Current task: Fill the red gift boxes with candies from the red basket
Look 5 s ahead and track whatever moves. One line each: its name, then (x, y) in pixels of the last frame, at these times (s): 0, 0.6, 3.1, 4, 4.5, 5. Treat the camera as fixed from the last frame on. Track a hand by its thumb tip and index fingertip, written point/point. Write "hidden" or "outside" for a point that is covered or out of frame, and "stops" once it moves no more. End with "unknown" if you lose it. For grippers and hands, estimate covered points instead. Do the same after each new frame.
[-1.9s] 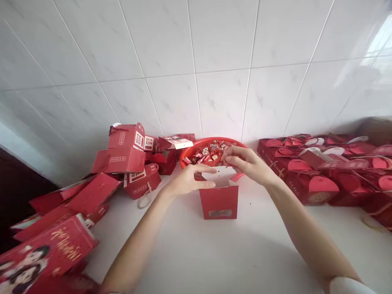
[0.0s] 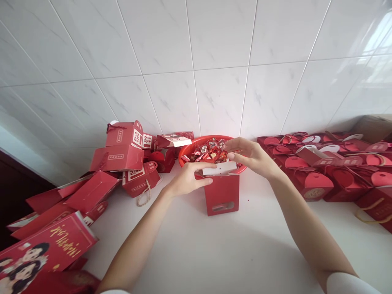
cream and red gift box with cartoon couple: (174, 141) (174, 141) (178, 141) (214, 180) (214, 199) (215, 205)
left hand: (213, 180)/(218, 167) (210, 167)/(210, 151) (177, 145)/(180, 138) (208, 160)/(210, 160) (214, 185)/(218, 183) (217, 186)/(218, 184)
right hand: (226, 155)/(225, 149) (226, 163)/(217, 160) (340, 152)/(346, 143) (231, 165)/(234, 175) (224, 181)/(232, 190) (231, 161)/(231, 158)

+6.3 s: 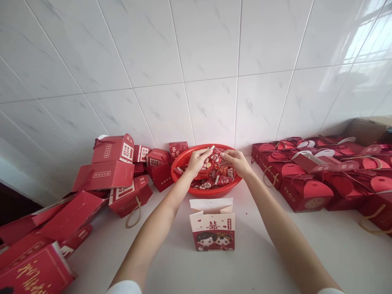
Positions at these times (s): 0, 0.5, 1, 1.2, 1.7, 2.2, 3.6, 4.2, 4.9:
handful of red wrapped candies: (219, 155) (221, 157) (223, 154) (223, 154) (224, 153) (223, 153) (221, 155) (227, 154) (227, 153)
left hand: (216, 149)/(213, 156) (215, 152)/(216, 151) (193, 176)/(199, 163) (195, 168)/(199, 158) (210, 154)/(210, 149) (208, 165)/(210, 149) (214, 154)/(213, 157) (203, 161)/(204, 159) (207, 174)/(209, 168)

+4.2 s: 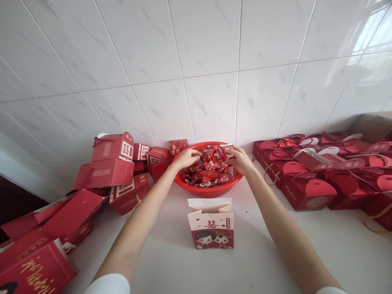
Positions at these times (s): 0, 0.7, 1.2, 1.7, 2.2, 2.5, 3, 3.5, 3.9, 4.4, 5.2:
left hand: (202, 159)/(204, 157) (207, 172)/(208, 166) (208, 164)/(205, 164) (203, 172)/(205, 167) (207, 159)/(206, 150) (211, 163)/(210, 154) (208, 162)/(211, 160) (205, 152)/(204, 148) (214, 148)/(216, 146) (215, 170)/(219, 167) (218, 172)/(219, 171)

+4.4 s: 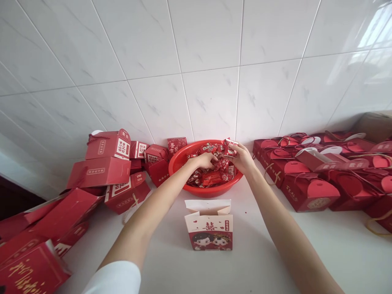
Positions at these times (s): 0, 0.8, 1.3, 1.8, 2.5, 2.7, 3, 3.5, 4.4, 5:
cream and red gift box with cartoon couple: (209, 226) (209, 226) (209, 226) (209, 226) (209, 226) (209, 226) (210, 223) (210, 204) (211, 207) (211, 208)
handful of red wrapped candies: (230, 149) (230, 148) (230, 149) (227, 150) (229, 148) (231, 144) (229, 149) (227, 157) (210, 181) (208, 181)
left hand: (214, 169)/(218, 167) (218, 171)/(218, 171) (209, 161)/(211, 157) (205, 153)/(205, 148) (197, 167)/(199, 168) (195, 204)/(200, 208) (202, 201)/(208, 200) (205, 207)/(208, 185) (205, 208)/(212, 187) (205, 208)/(210, 191)
right hand: (227, 144)/(229, 143) (228, 144)/(229, 144) (228, 144)/(229, 144) (225, 147)/(224, 144) (228, 145)/(227, 141) (236, 138)/(233, 133) (236, 143)/(230, 135) (226, 159)/(221, 150) (209, 190)/(201, 187) (210, 188)/(204, 189)

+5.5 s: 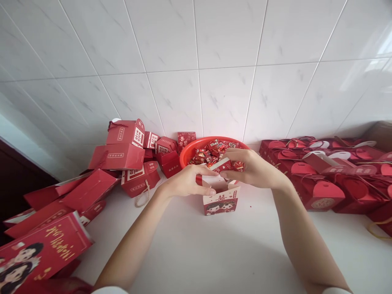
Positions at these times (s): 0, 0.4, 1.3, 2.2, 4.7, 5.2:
cream and red gift box with cartoon couple: (220, 197) (221, 197) (221, 198) (231, 196) hidden hidden
right hand: (220, 173)/(230, 175) (218, 177)/(216, 176) (231, 175)/(223, 173) (242, 178)/(235, 174) (196, 215)/(193, 212) outside

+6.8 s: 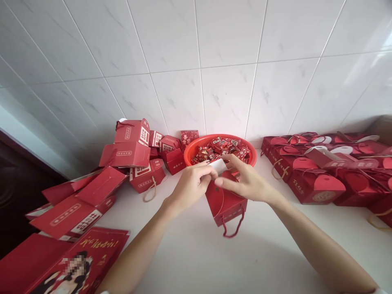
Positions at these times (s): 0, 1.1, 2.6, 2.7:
red gift box with red cord handle: (225, 198) (218, 203) (225, 209) (225, 209)
left hand: (209, 174)/(216, 180) (202, 207)/(217, 179) (217, 173)/(228, 166) (224, 174)/(231, 167)
right hand: (216, 181)/(217, 165) (238, 191)/(219, 193) (241, 186)/(235, 178) (241, 167)/(239, 167)

